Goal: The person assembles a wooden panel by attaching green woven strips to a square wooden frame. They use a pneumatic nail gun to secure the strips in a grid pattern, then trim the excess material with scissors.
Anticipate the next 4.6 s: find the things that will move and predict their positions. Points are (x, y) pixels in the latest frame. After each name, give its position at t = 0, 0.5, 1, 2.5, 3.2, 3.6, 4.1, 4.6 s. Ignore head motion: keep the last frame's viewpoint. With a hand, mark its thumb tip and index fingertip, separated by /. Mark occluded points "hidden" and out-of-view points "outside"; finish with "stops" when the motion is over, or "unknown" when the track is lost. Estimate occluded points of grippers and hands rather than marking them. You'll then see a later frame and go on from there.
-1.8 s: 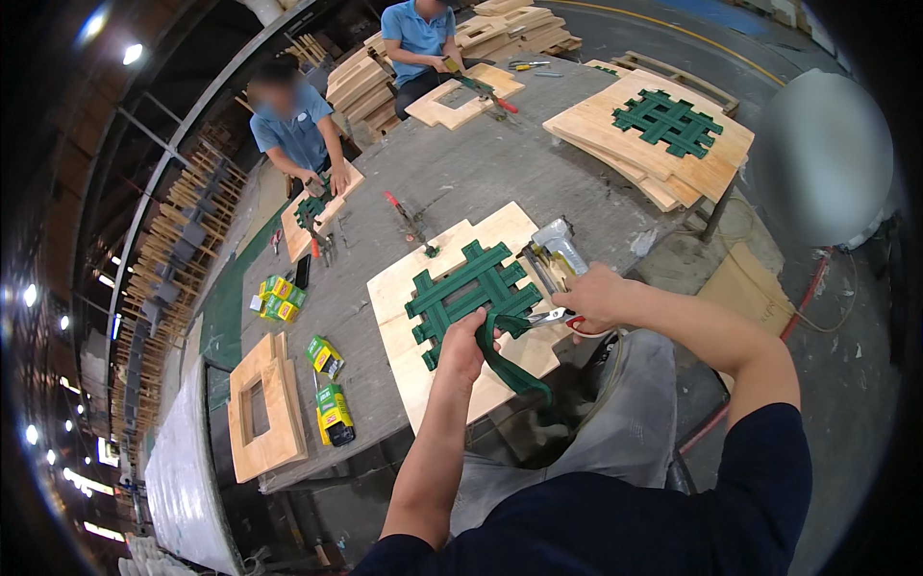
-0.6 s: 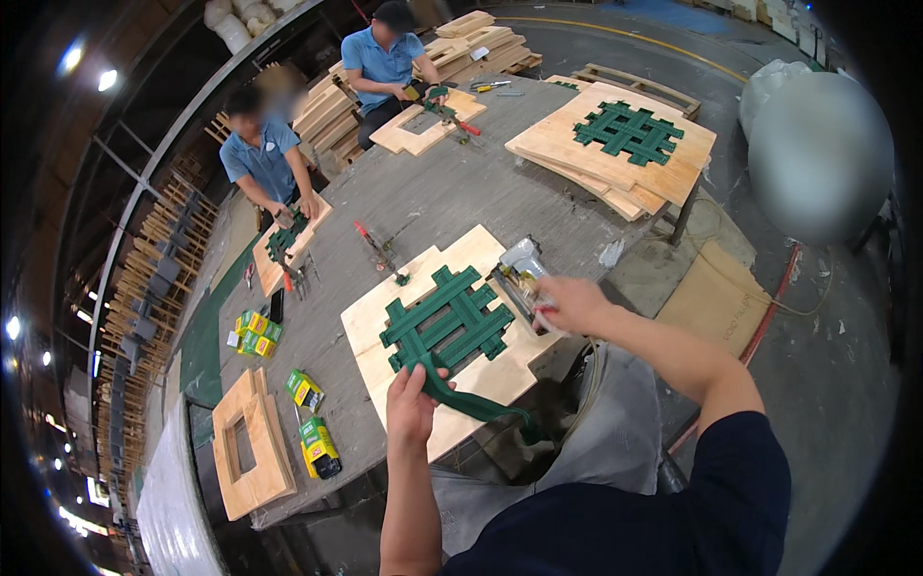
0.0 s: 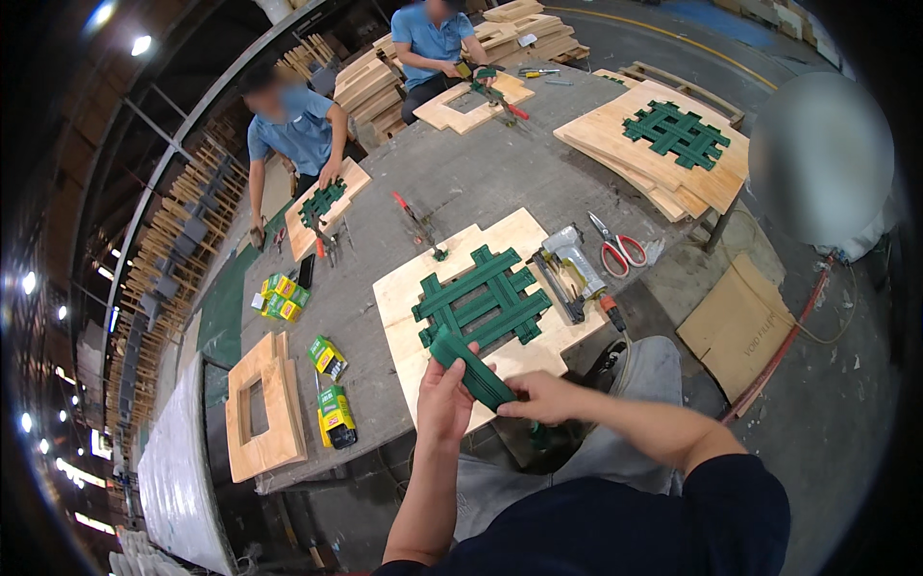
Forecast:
long green webbing strip: (479, 377) (499, 366) (482, 350) (506, 368) (496, 346) (505, 347) stops
left hand: (458, 360)/(457, 339) (468, 308)/(466, 306) (477, 310)/(475, 308) (451, 279)/(453, 286) (460, 292)/(451, 281) (453, 285)/(448, 277) (471, 284)/(459, 266) (467, 282)/(456, 265)
right hand: (501, 414)/(499, 402) (532, 417)/(537, 405) (474, 318)/(468, 325) (478, 337)/(478, 338) (465, 285)/(464, 280) (464, 267)/(463, 265) (470, 248)/(474, 244) (579, 274)/(588, 262)

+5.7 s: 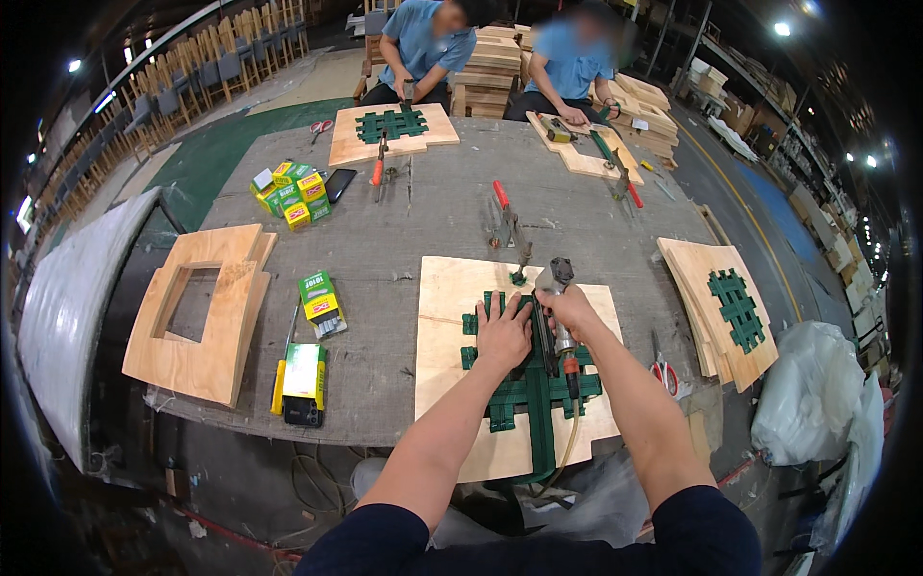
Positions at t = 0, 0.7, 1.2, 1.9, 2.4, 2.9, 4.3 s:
pneumatic nail gun: (558, 310) (550, 314) (544, 301) (585, 322) stops
long green webbing strip: (538, 403) (542, 404) (529, 395) (537, 423) (550, 463) (530, 436) (519, 426)
left hand: (530, 324)/(528, 302) (523, 320)/(519, 312) (501, 304)/(500, 295) (540, 468)/(539, 461) (549, 532)/(546, 540) (518, 434)/(530, 463) (531, 462)/(533, 462)
right hand: (535, 294)/(541, 302) (528, 300)/(535, 302) (519, 286)/(528, 286) (585, 314)/(603, 316) (548, 420)/(532, 432) (530, 452)/(516, 463) (585, 392)/(584, 392)

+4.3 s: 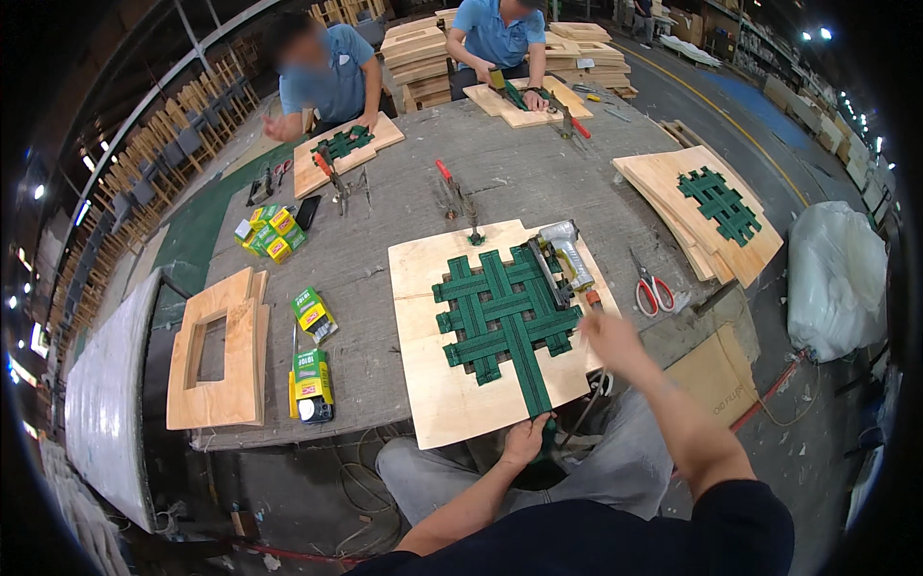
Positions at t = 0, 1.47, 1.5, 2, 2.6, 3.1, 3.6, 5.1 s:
red-handled scissors: (649, 285) (649, 285) (649, 285) (649, 285) (649, 285) (649, 285) (649, 285) (678, 285)
pneumatic nail gun: (560, 261) (569, 386) (568, 386) (573, 384) (577, 377) (570, 378) (572, 371) (649, 268)
long green webbing strip: (529, 377) (549, 378) (549, 378) (548, 376) (518, 400) (523, 401) (518, 406) (533, 431)
left hand: (547, 411)/(553, 412) (565, 414)/(556, 395) (565, 415)/(556, 394) (560, 415)/(558, 411) (524, 307)/(533, 322) (523, 309)/(536, 324) (519, 315)/(525, 334) (543, 362)/(534, 366)
right hand: (582, 328)/(584, 329) (549, 390)/(551, 380) (546, 391)/(548, 382) (551, 386)/(558, 372) (555, 376)/(564, 362) (545, 381)/(556, 356) (563, 367)/(567, 367) (671, 296)/(679, 282)

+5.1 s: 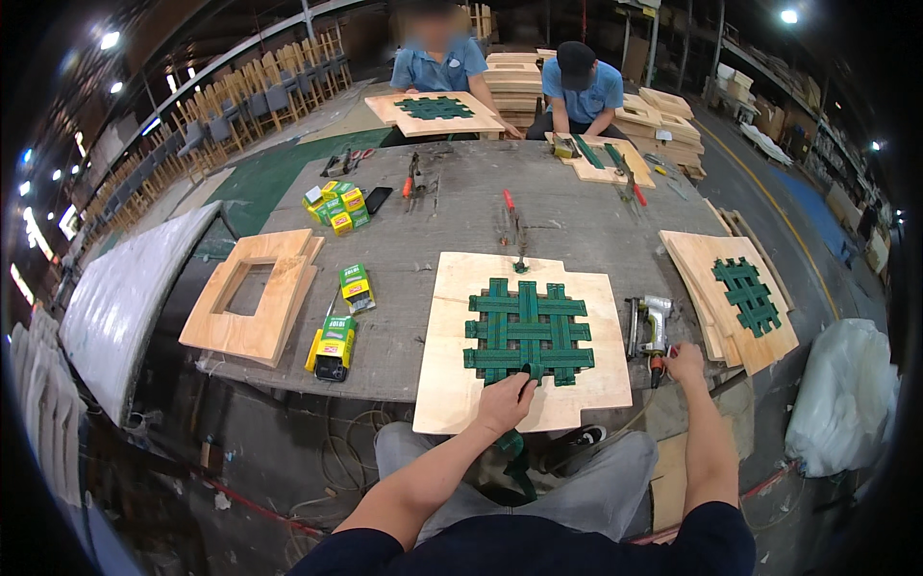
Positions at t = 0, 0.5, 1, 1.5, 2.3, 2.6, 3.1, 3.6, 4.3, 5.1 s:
red-handled scissors: (674, 350) (695, 351) (582, 385) (564, 384) (677, 353) (679, 341) stops
long green webbing strip: (511, 442) (517, 445) (508, 414) (502, 418) (438, 430) (473, 366) (487, 376) (490, 371) (477, 385) (466, 381)
wooden panel with green webbing: (434, 109) (434, 109) (434, 109) (434, 109) (434, 109) (434, 109) (434, 109) (434, 109) (434, 109) (785, 298)
red-handled toggle clamp: (513, 228) (513, 228) (513, 228) (513, 228) (513, 228) (513, 228) (513, 228) (523, 241) (512, 202) (512, 202)
left hand: (535, 382)/(527, 384) (543, 379)/(534, 383) (529, 335)/(533, 352) (518, 345)/(522, 363) (418, 402)/(425, 393) (469, 288)/(474, 282) (483, 328)/(486, 305) (487, 328)/(491, 302) (478, 319)/(479, 302) (474, 314)/(478, 295)
right hand: (665, 357)/(675, 347) (695, 368)/(705, 348) (583, 410)/(594, 380) (565, 401)/(568, 376) (676, 353)/(688, 345) (649, 299)/(657, 290) (522, 206)/(525, 203) (500, 183)/(505, 190) (564, 250)/(563, 242) (776, 358)/(777, 373)

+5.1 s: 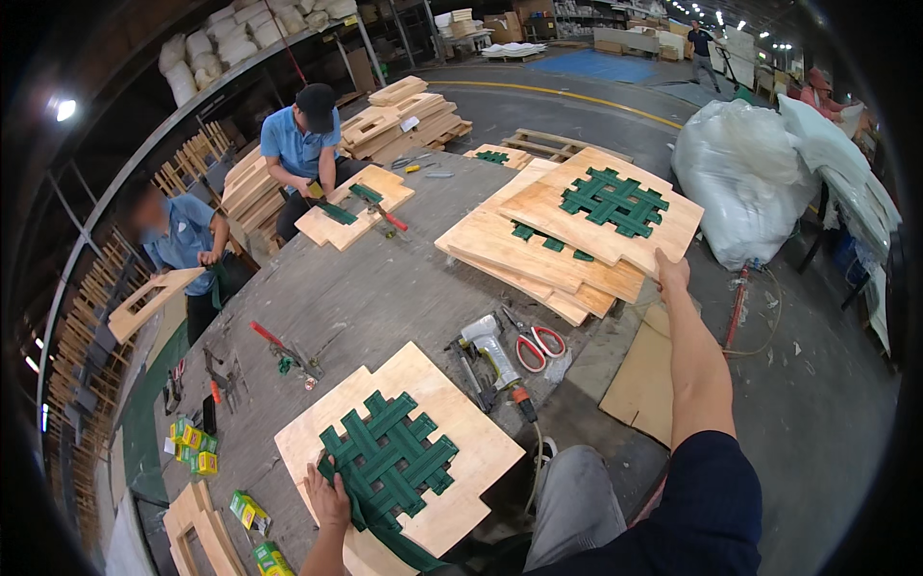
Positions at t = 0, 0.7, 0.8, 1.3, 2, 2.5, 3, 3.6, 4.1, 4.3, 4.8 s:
long green webbing strip: (382, 528) (388, 534) (384, 526) (379, 533) outside outside outside (442, 567) outside outside (435, 558)
wooden panel with green webbing: (389, 454) (389, 454) (389, 454) (389, 454) (389, 454) (382, 462) (384, 457) (531, 269) (568, 198) (552, 219) (552, 219)
wooden panel with green webbing: (613, 203) (567, 223) (566, 221) (569, 215) (562, 221) (562, 221) (562, 221) (562, 221) hidden hidden hidden
left hand: (337, 474)/(328, 455) (335, 474)/(327, 456) (337, 474)/(329, 456) (337, 477)/(329, 458) outside/(415, 569) outside/(405, 564) (403, 546)/(419, 537) (444, 558)/(455, 560) outside/(445, 557) (432, 574)/(442, 559) outside/(430, 547)
right hand: (655, 248)/(668, 255) (627, 263)/(655, 246) (607, 252)/(628, 224) (550, 229)/(570, 224) (527, 441)/(526, 441) (469, 464)/(452, 476) (455, 505)/(445, 485) (656, 365)/(643, 357) (616, 237)/(602, 241) (553, 277)/(546, 293) (462, 572)/(435, 563)

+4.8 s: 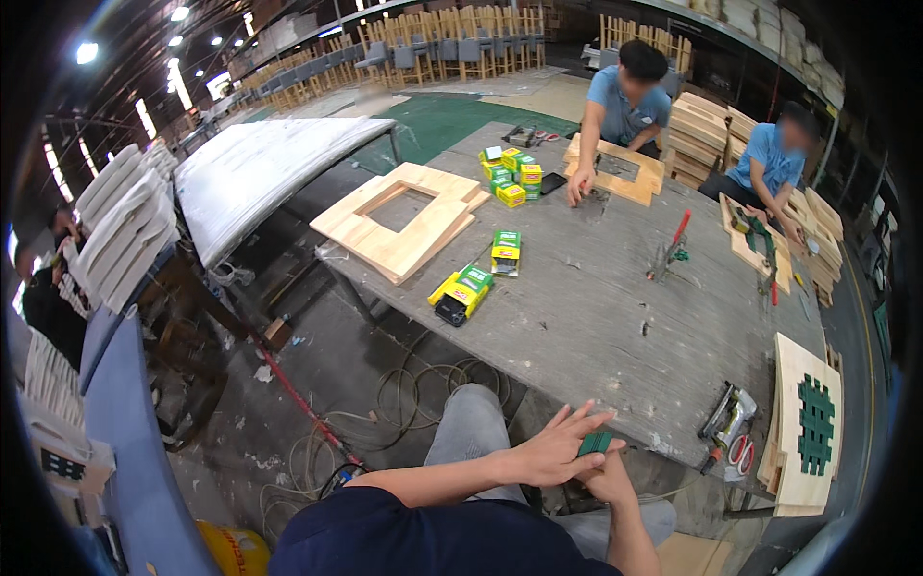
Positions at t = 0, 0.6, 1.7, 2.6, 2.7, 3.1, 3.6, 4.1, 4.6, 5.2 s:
long green webbing strip: (594, 445) (519, 357) (519, 358) (590, 411) (585, 425) (653, 452) (624, 555) (597, 531) (603, 509) (645, 492)
bare wooden frame: (398, 210) (395, 202) (370, 191) (559, 209) (584, 223) (670, 255) (737, 392) (619, 378) (630, 376) (656, 408)
left hand: (599, 464)/(618, 438) (450, 278)/(433, 250) (369, 214)/(359, 193) (458, 192)/(520, 206) (502, 199)/(552, 217) (681, 296)/(659, 246) (575, 435)/(585, 448) (533, 427)/(546, 425) (564, 432)/(572, 436) (622, 506)/(634, 499)
right hand: (570, 470)/(570, 444) (538, 361)/(537, 344) (535, 364)/(534, 346) (583, 396)/(587, 386) (578, 412)/(584, 398) (598, 462)/(687, 393) (667, 540)/(683, 516) (651, 495)/(645, 487) (669, 486)/(660, 485) (694, 438)/(690, 443)

